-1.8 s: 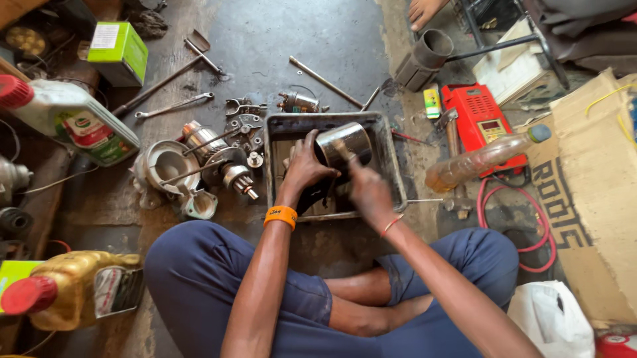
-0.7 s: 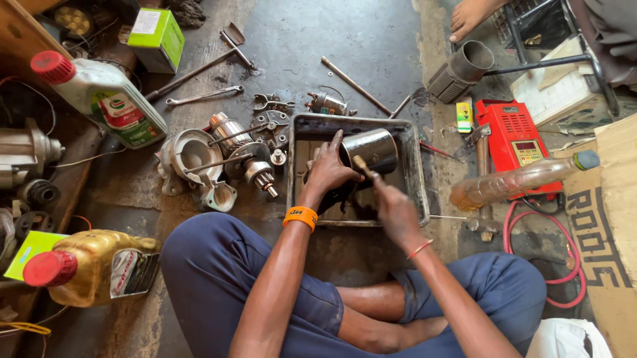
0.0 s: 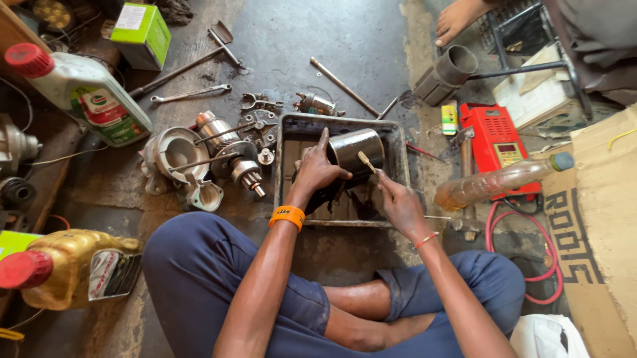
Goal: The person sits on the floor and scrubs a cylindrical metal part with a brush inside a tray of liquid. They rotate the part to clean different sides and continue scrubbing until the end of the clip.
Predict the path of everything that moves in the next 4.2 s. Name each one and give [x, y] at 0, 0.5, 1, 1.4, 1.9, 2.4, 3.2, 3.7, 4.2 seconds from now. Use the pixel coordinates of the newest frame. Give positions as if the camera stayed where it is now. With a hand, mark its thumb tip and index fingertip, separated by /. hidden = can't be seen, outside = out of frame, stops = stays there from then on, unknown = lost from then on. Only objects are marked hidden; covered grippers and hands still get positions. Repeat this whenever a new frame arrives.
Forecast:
small scrubbing brush: [371, 167] [365, 163] [364, 159] [366, 169] [370, 199] [372, 152] [367, 158] stops
right hand: [381, 185]/[379, 168] [373, 184]/[372, 167] [370, 187]/[371, 171] [375, 194]/[376, 180] [382, 208]/[378, 199] [367, 179]/[361, 168] [370, 180]/[364, 163] stops

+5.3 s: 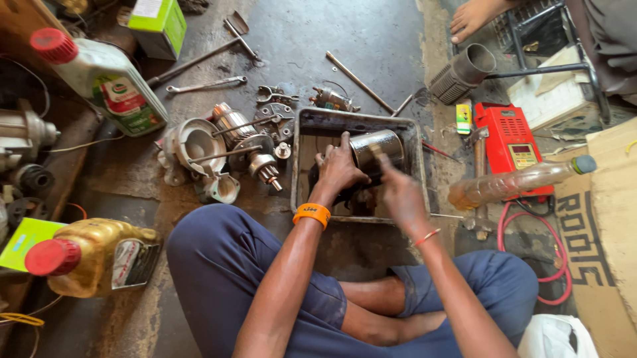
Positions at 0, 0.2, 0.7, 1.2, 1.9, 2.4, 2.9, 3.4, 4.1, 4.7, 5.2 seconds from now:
small scrubbing brush: [380, 158] [391, 154] [393, 154] [405, 184] [405, 189] [389, 196] [389, 187] [383, 164] [402, 159] [369, 164] [373, 160]
left hand: [367, 181]/[340, 129] [366, 181]/[340, 130] [368, 181]/[344, 125] [372, 183]/[364, 127] [368, 181]/[371, 125] [367, 185]/[369, 129] [365, 181]/[365, 128] [366, 181]/[361, 129] [367, 180]/[360, 128] [365, 181]/[361, 128] [367, 183]/[348, 126]
right hand: [391, 173]/[386, 153] [393, 176]/[387, 154] [393, 180]/[386, 166] [410, 207]/[411, 185] [408, 211]/[409, 187] [402, 204]/[394, 194] [412, 201]/[402, 188] [393, 188]/[388, 166] [399, 180]/[395, 180] [392, 180]/[383, 166] [387, 174]/[382, 167]

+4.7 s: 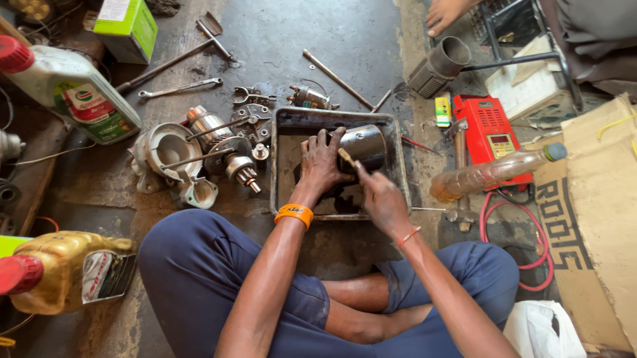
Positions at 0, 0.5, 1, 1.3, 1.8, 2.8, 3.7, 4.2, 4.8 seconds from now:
small scrubbing brush: [351, 162] [355, 158] [356, 159] [364, 159] [375, 153] [376, 154] [351, 161] [363, 159] [367, 176]
left hand: [350, 179]/[342, 126] [351, 180]/[330, 125] [351, 180]/[331, 127] [353, 178]/[332, 125] [352, 178]/[331, 126] [353, 179]/[331, 126] [353, 180]/[330, 127] stops
right hand: [375, 176]/[366, 163] [369, 170]/[365, 164] [374, 176]/[367, 154] [376, 180]/[369, 169] [376, 171]/[373, 160] [378, 171]/[377, 154] [369, 174]/[363, 165] [372, 170]/[368, 162] [380, 194]/[376, 176]

